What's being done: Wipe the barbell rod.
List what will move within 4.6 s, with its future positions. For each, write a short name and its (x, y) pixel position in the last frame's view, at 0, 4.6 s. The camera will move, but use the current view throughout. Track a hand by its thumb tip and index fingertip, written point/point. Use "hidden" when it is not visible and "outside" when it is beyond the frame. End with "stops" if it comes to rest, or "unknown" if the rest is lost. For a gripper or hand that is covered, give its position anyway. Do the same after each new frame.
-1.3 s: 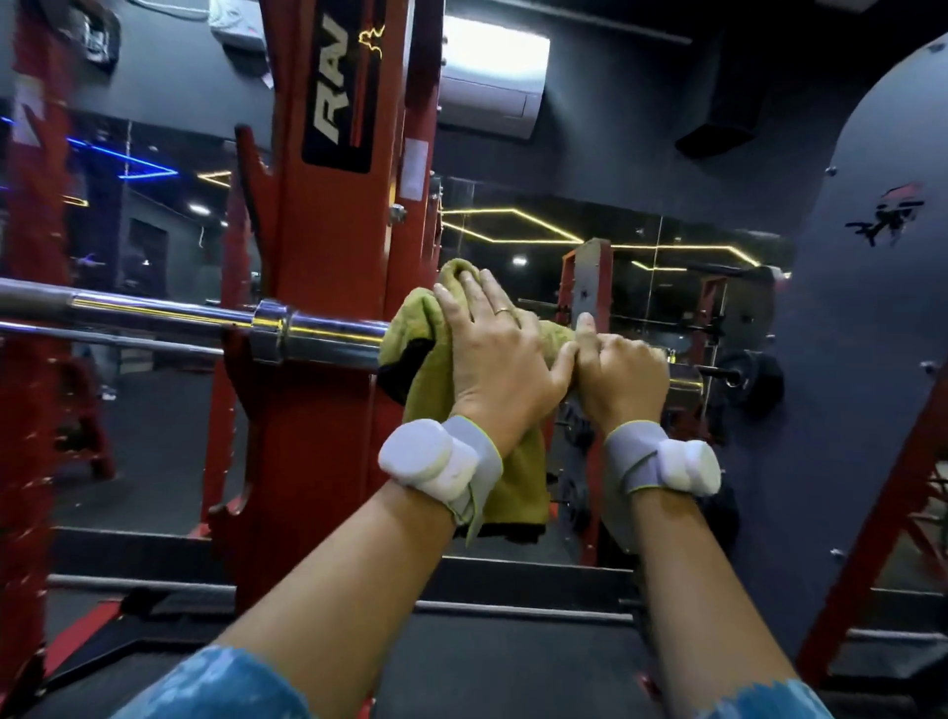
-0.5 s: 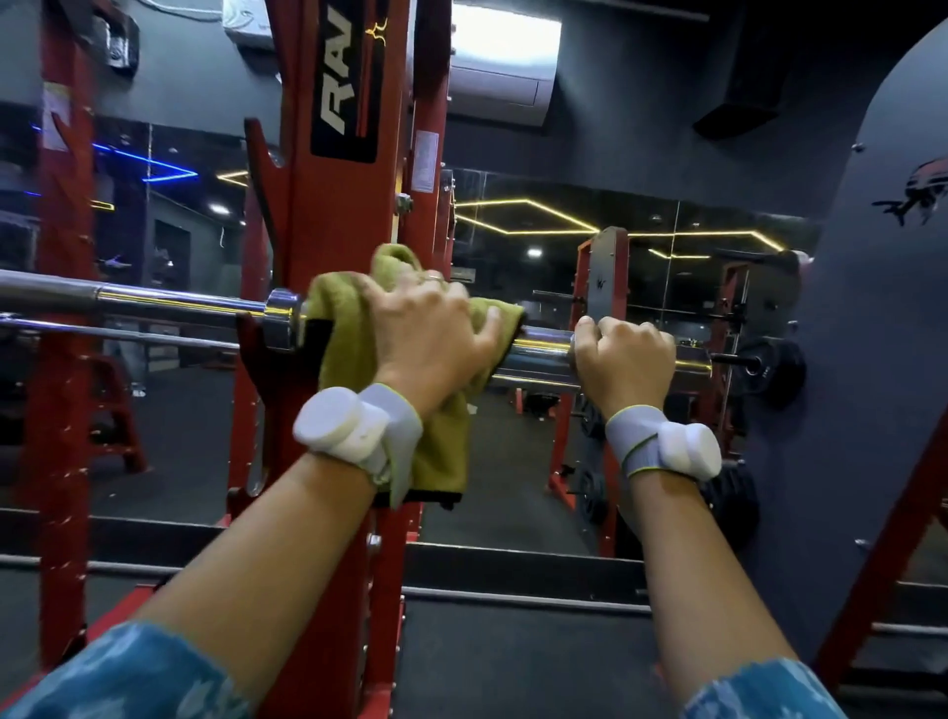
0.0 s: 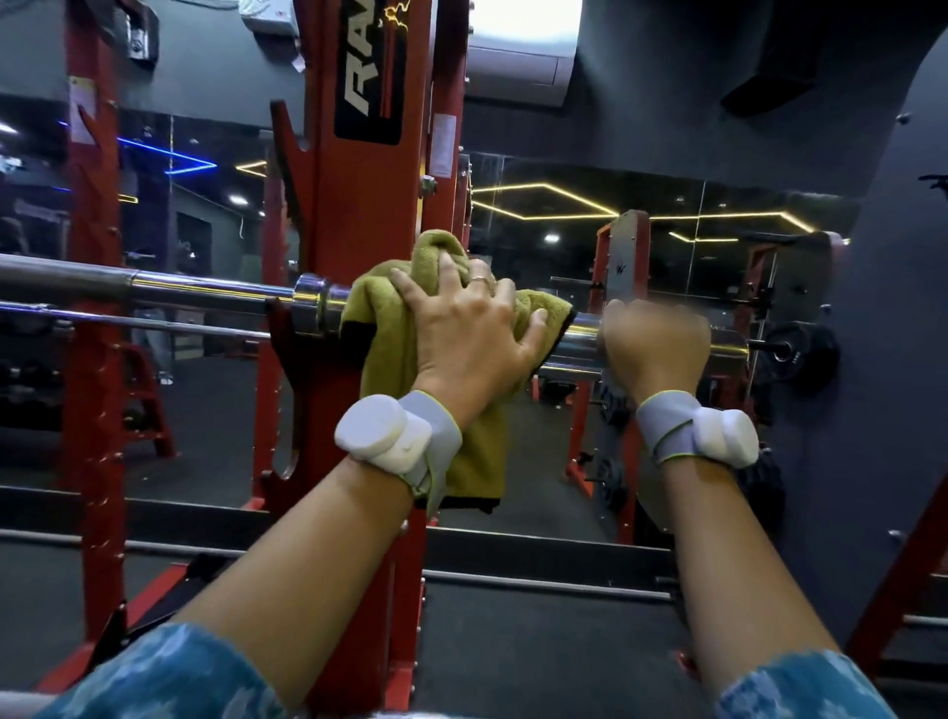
yellow-green cloth with black trim: (437, 363) (620, 432)
left hand: (538, 309)/(495, 291) (539, 319)/(507, 376)
right hand: (620, 301)/(632, 332) (623, 365)/(616, 361)

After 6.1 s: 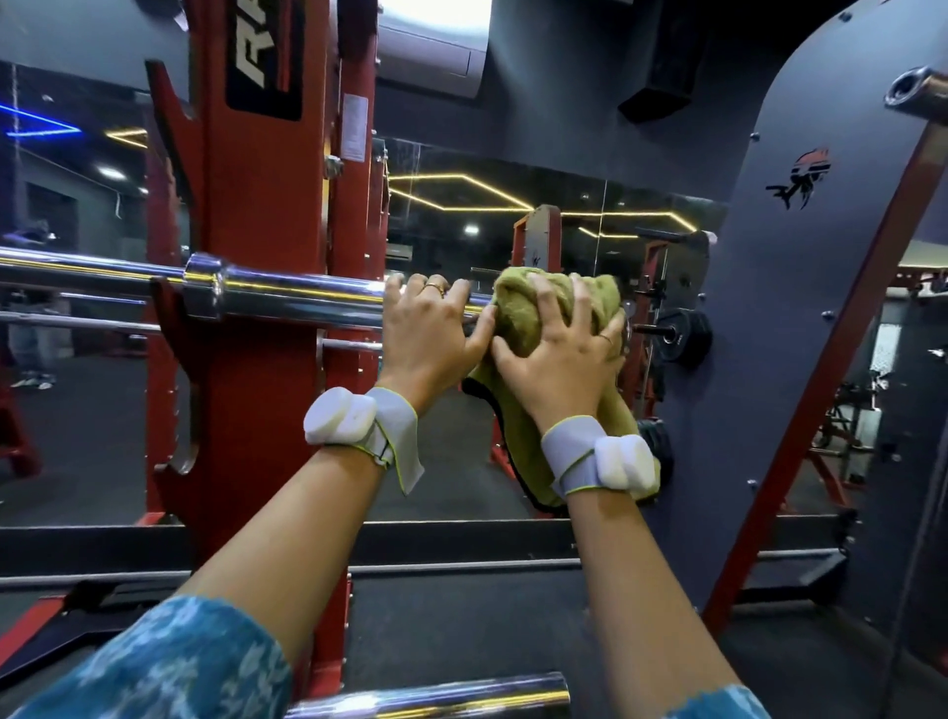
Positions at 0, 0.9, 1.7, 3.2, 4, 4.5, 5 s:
yellow-green cloth with black trim: (560, 378) (579, 371) (562, 366) hidden hidden (568, 436) (555, 425)
left hand: (491, 307)/(460, 304) (489, 313)/(462, 301) (486, 312)/(462, 302) (490, 313)/(465, 295) (485, 309)/(469, 285) stops
right hand: (495, 336)/(536, 277) (551, 287)/(579, 280) (495, 282)/(535, 267) unknown

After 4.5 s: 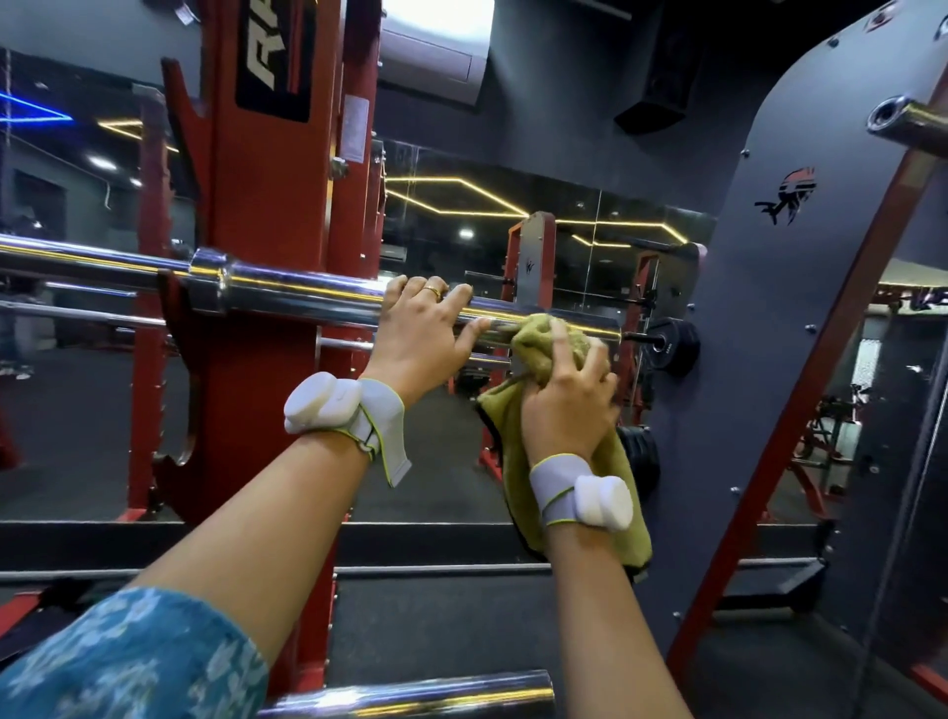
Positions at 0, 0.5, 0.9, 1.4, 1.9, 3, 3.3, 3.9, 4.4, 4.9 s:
yellow-green cloth with black trim: (560, 437) (547, 426) (591, 468) (708, 576) (771, 525) (599, 426) (557, 414) (510, 379) (493, 373) (490, 378)
left hand: (482, 315)/(464, 290) (478, 314)/(463, 287) (484, 314)/(463, 288) (658, 427)/(626, 401) (638, 427)/(619, 443) (536, 383)/(527, 392) (506, 375)/(498, 381) (478, 346)/(470, 346) (455, 349)/(444, 362) (453, 349)/(444, 359)
right hand: (535, 374)/(556, 321) (514, 368)/(526, 304) (584, 388)/(598, 346) (688, 480)/(691, 455) (749, 451)/(750, 433) (587, 390)/(586, 382) (547, 383)/(548, 376) (500, 349)/(505, 339) (470, 355)/(474, 348) (471, 361)/(475, 353)

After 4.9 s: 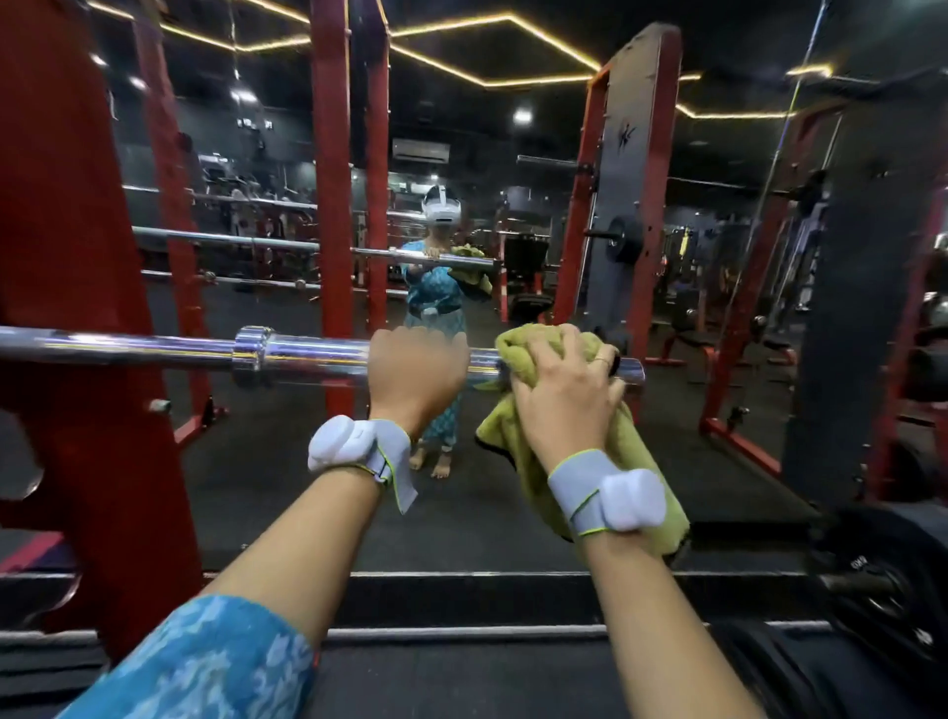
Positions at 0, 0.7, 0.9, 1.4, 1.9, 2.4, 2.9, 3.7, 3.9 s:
yellow-green cloth with black trim: (575, 437) (559, 443) (583, 443) (607, 445) (615, 435) (566, 437) (555, 442) (527, 436) (550, 446)
right hand: (512, 375)/(527, 347) (524, 422)/(539, 370) (553, 372)/(574, 337) (605, 353)/(626, 333) (582, 346)/(602, 329) (523, 351)/(537, 327) (520, 365)/(536, 334) (483, 420)/(497, 362) (523, 429)/(549, 371)

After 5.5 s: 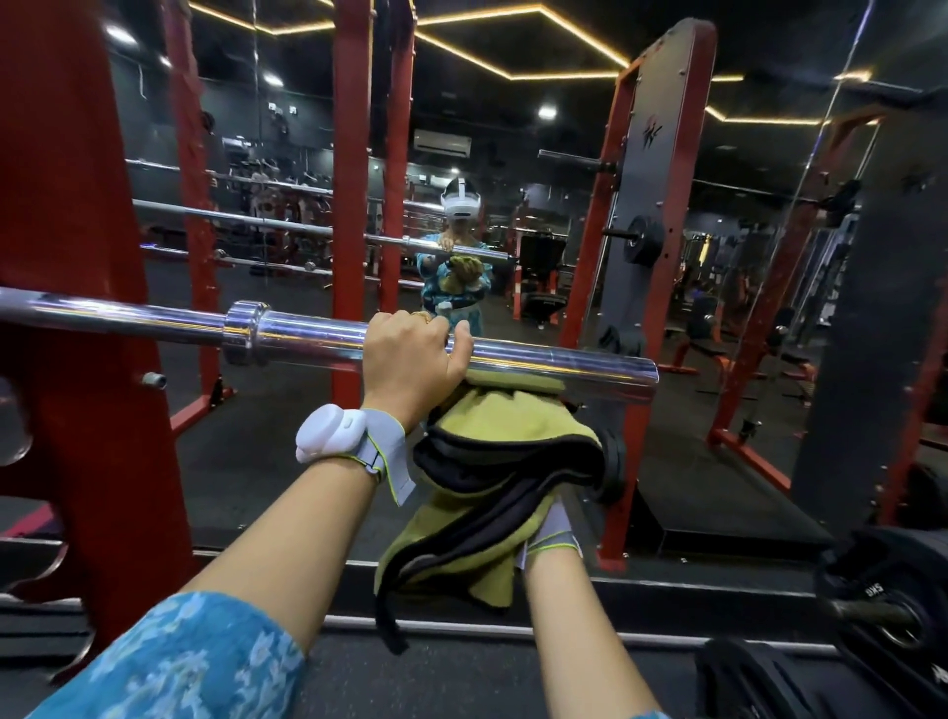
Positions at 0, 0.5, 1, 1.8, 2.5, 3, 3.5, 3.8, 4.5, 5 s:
yellow-green cloth with black trim: hidden hidden (572, 466) (531, 433) (425, 416) (401, 425) (384, 418) (366, 414) (406, 431) (377, 411)
left hand: (455, 318)/(429, 353) (457, 319)/(428, 354) (456, 320)/(429, 353) (420, 305)/(393, 336) (238, 285)/(236, 333) stops

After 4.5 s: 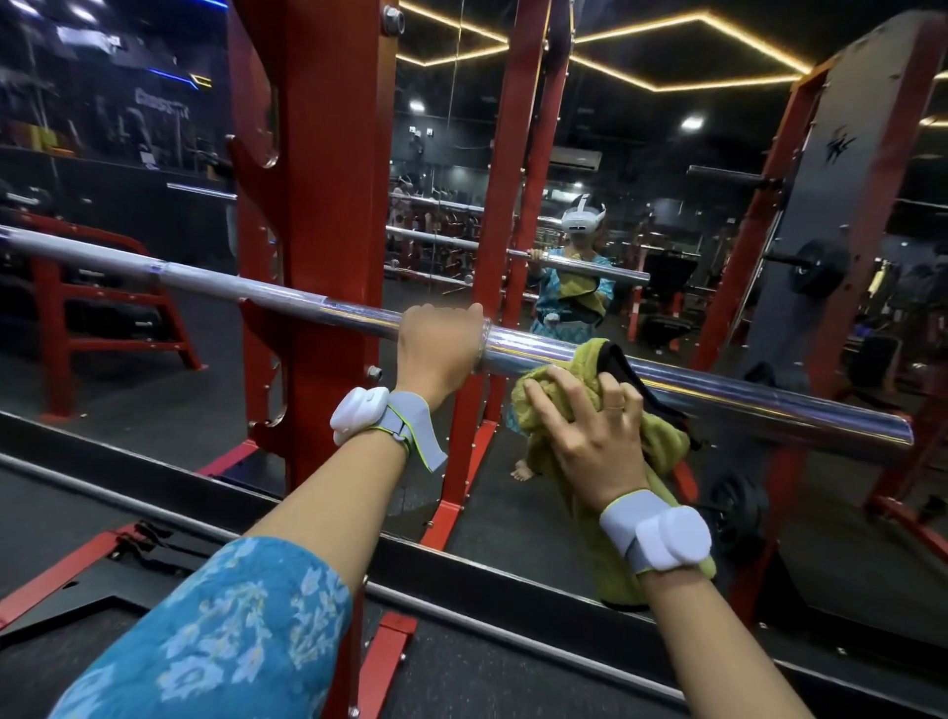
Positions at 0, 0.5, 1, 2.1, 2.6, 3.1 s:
yellow-green cloth with black trim: (607, 452) (580, 429) (534, 410) (595, 429) (534, 415) (610, 435)
right hand: (566, 400)/(536, 371) (551, 329)/(576, 321) (505, 290)/(509, 309) (581, 318)/(602, 320) (502, 297)/(512, 307) (600, 325)/(622, 328)

